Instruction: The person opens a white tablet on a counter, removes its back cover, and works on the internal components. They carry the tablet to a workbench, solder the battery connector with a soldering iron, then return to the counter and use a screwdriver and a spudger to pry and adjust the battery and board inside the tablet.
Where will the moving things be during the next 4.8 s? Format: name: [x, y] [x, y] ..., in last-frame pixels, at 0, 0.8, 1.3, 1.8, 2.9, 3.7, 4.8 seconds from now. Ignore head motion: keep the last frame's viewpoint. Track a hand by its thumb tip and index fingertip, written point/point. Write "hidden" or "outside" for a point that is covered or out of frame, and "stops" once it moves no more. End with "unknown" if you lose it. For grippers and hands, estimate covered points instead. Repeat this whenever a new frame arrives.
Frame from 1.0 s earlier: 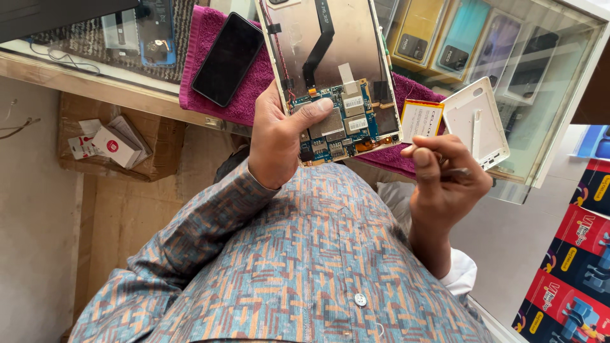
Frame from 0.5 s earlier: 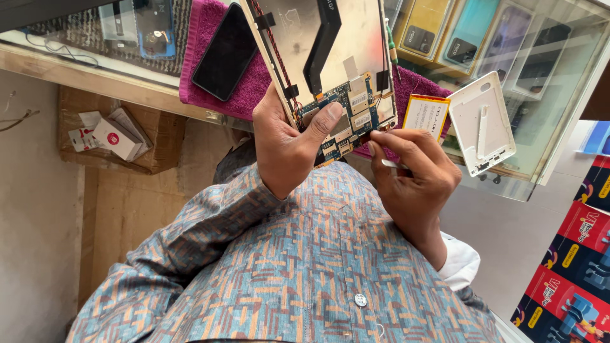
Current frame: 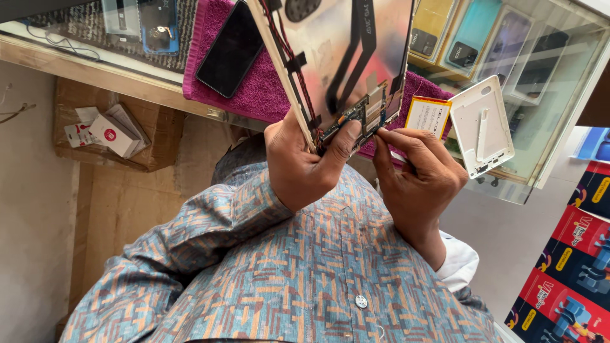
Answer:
opened white tablet: [338, 52] [354, 54] [355, 51] [341, 56] [351, 61] [355, 63] [340, 69]
thin metal pry tool: [398, 157] [385, 152] [387, 152] [406, 155] [381, 168] [395, 161] [422, 158]
left hand: [354, 125]/[342, 103] [364, 131]/[354, 104] [363, 124]/[355, 99] [354, 116]/[340, 100] [362, 131]/[352, 107] [361, 128]/[353, 108] [349, 120]/[341, 101]
right hand: [377, 136]/[387, 128] [371, 137]/[387, 131] [376, 138]/[389, 134] [389, 138]/[396, 134] [374, 144]/[386, 140] [386, 151]/[394, 146] [401, 151]/[403, 148]

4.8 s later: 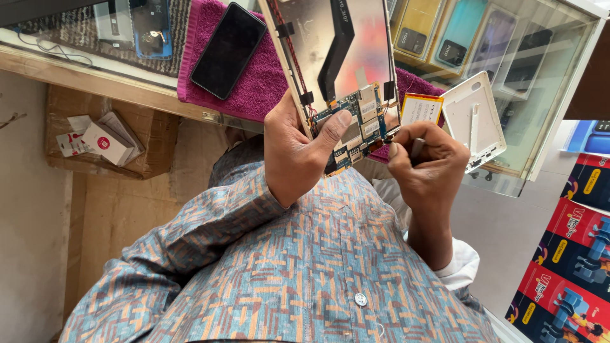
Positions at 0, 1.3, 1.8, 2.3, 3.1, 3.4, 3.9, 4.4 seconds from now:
opened white tablet: [334, 62] [291, 62] [276, 52] [299, 103] [353, 114] [278, 24] [281, 28] [295, 46]
thin metal pry tool: [417, 150] hidden [397, 125] [400, 107] [401, 92] [411, 99] [398, 116] [414, 122]
left hand: [344, 112]/[335, 94] [304, 102]/[297, 85] [320, 115]/[310, 113] [329, 134]/[328, 124] [347, 122]/[333, 80] [325, 102]/[321, 103] [319, 90]/[313, 86] [310, 91]/[310, 83]
right hand: [396, 144]/[397, 140] [390, 112]/[389, 111] [362, 117]/[361, 117] [357, 97]/[355, 101] [362, 85]/[363, 93] [371, 89]/[372, 86] [367, 106]/[377, 85] [385, 115]/[386, 106]

